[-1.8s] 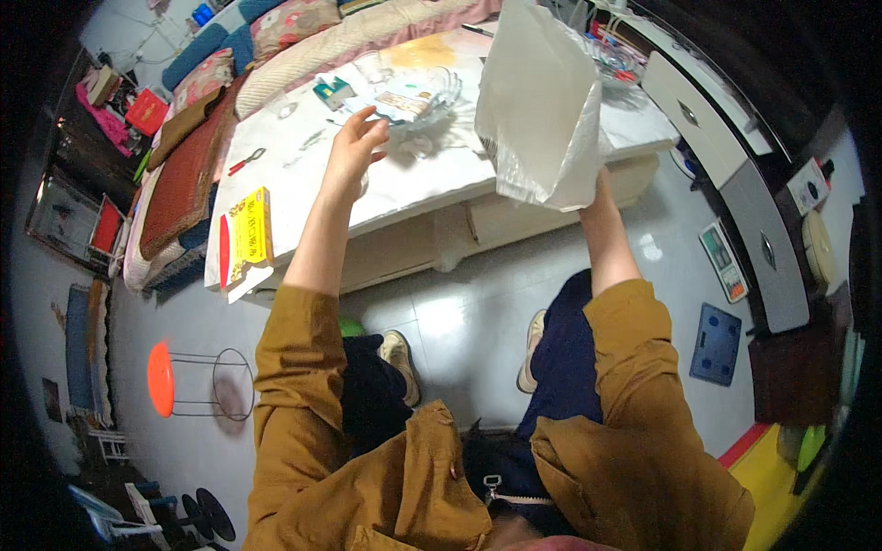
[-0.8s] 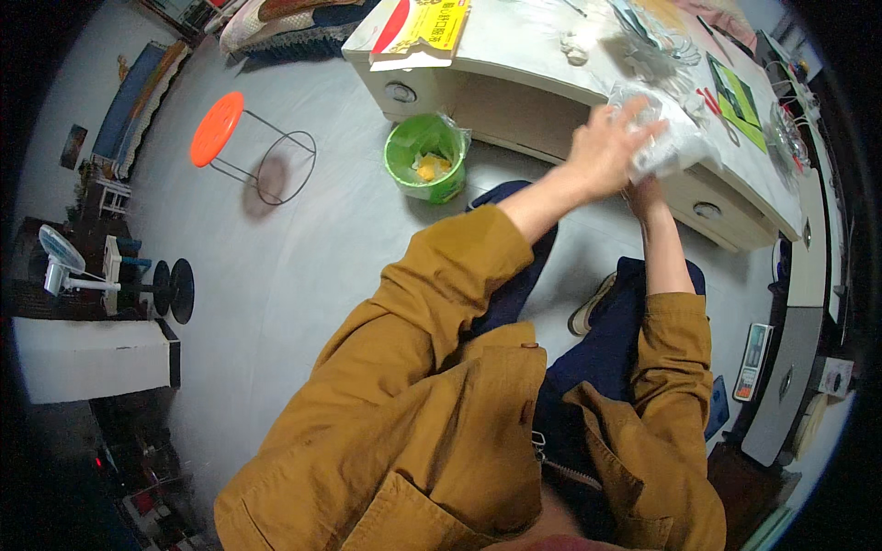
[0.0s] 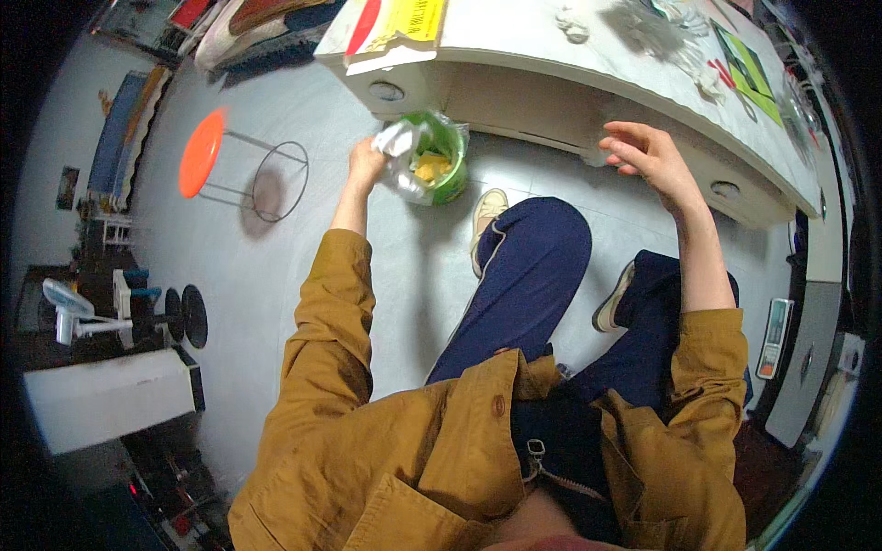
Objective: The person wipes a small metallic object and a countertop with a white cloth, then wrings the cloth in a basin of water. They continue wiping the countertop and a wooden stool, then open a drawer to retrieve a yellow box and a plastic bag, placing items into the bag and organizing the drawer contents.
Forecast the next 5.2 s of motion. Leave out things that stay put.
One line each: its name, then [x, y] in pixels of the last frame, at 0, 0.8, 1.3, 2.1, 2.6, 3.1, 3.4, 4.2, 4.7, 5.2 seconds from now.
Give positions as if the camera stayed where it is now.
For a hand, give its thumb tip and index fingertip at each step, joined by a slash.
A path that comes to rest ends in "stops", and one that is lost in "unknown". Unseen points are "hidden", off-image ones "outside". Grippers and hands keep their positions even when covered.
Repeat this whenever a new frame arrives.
white plastic packaging pouch: [402, 158] [410, 160] [442, 159] stops
clear plastic bag with sticks: [594, 141] [594, 141] [594, 141] [594, 141] [593, 129] [601, 168] [604, 185] [606, 207] [589, 207] [577, 200]
left hand: [388, 149]/[385, 144] [417, 179]/[416, 165] [447, 161]/[437, 138] [568, 126]/[541, 103] [590, 117]/[583, 97] [566, 192]/[574, 198] [578, 235]/[590, 212] [557, 185]/[555, 176] [578, 179]/[570, 184] [542, 164]/[548, 143]
right hand: [612, 143]/[609, 129] [623, 213]/[623, 193] [618, 180]/[620, 150] [575, 158]/[571, 158] [576, 182]/[574, 179] [623, 182]/[603, 182] [601, 197]/[601, 189] [568, 203]/[562, 204] [575, 217]/[589, 210] [586, 218]/[583, 216]

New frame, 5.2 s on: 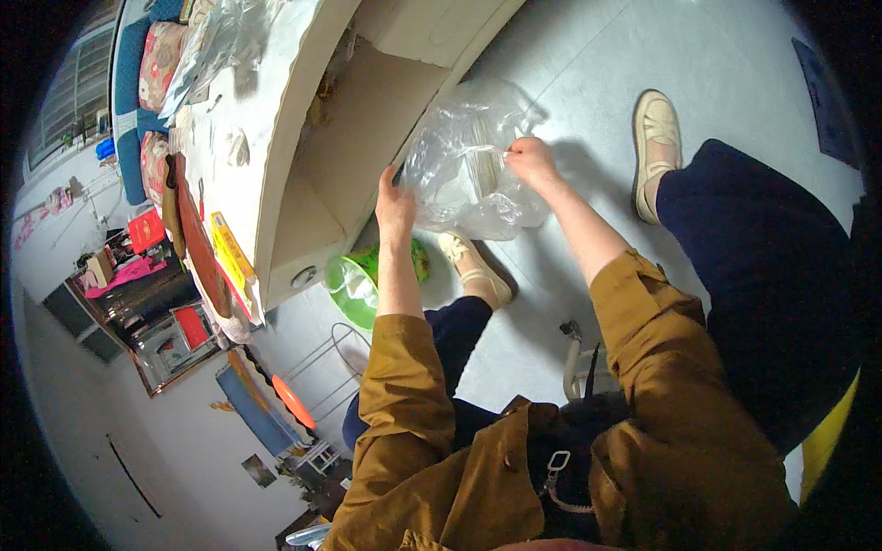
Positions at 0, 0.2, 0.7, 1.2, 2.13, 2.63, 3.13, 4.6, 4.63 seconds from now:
clear plastic bag with sticks: [473, 165] [480, 152] [500, 153] [506, 166] [507, 171] stops
left hand: [408, 193]/[392, 168] [398, 158]/[390, 144] [363, 106]/[351, 101] [368, 90]/[354, 81] [361, 91]/[347, 84] [357, 105]/[343, 98] [356, 117]/[342, 112] stops
right hand: [507, 158]/[506, 155] [525, 141]/[525, 142] [552, 134]/[545, 134] [556, 135]/[549, 135] [552, 142]/[551, 144] [557, 145]/[552, 146] [556, 143]/[552, 147] stops

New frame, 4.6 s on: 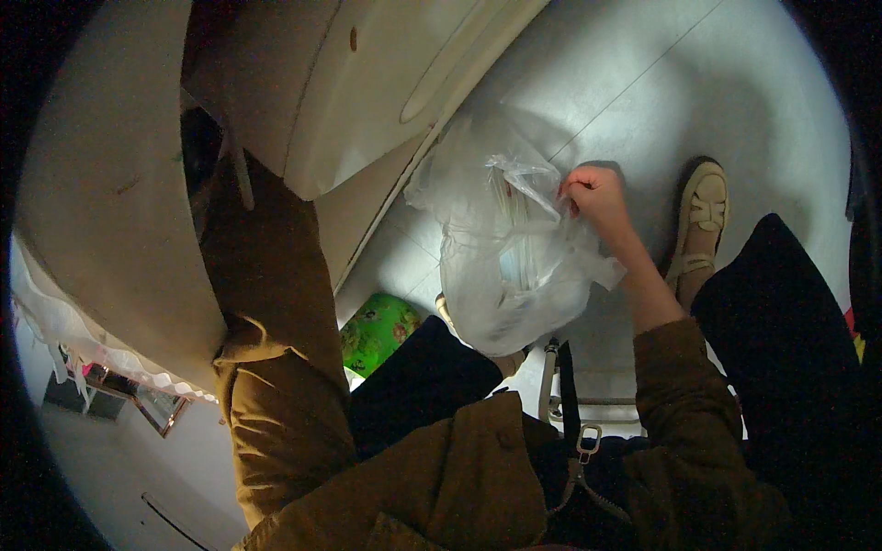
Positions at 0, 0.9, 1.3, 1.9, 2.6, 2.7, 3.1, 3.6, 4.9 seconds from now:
clear plastic bag with sticks: [513, 237] [511, 223] [535, 215] stops
small plastic bag with dark items: [200, 143] [200, 143] [292, 192] [303, 184] [314, 177] [312, 181] [314, 173] [302, 192] [257, 170]
left hand: [298, 164]/[277, 161] [375, 203]/[358, 187] [308, 209]/[264, 180] [322, 145]/[273, 125] [299, 107]/[278, 83] [293, 103]/[263, 81] [290, 103]/[266, 80] [279, 129]/[252, 108] [298, 162]/[276, 139]
right hand: [573, 189]/[565, 194] [565, 156]/[560, 131] [435, 229]/[421, 205] [423, 254]/[414, 238] [423, 238]/[416, 223] [425, 238]/[418, 221] [415, 226]/[410, 213] [383, 208]/[365, 194] [393, 187]/[369, 169]

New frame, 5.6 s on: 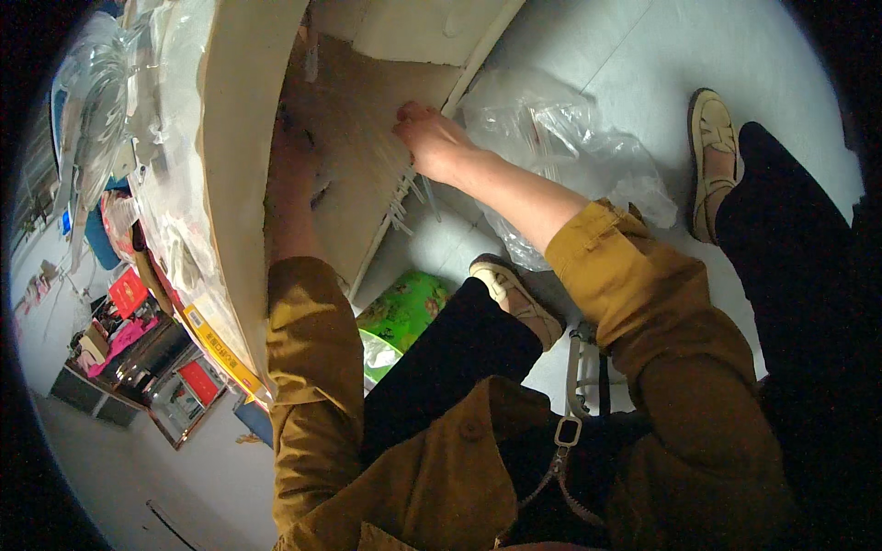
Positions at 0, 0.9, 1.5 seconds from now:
left hand: [309, 128]/[295, 110] [358, 99]/[324, 97] [394, 93]/[347, 95]
right hand: [418, 145]/[399, 131] [424, 125]/[415, 92] [420, 147]/[392, 115]

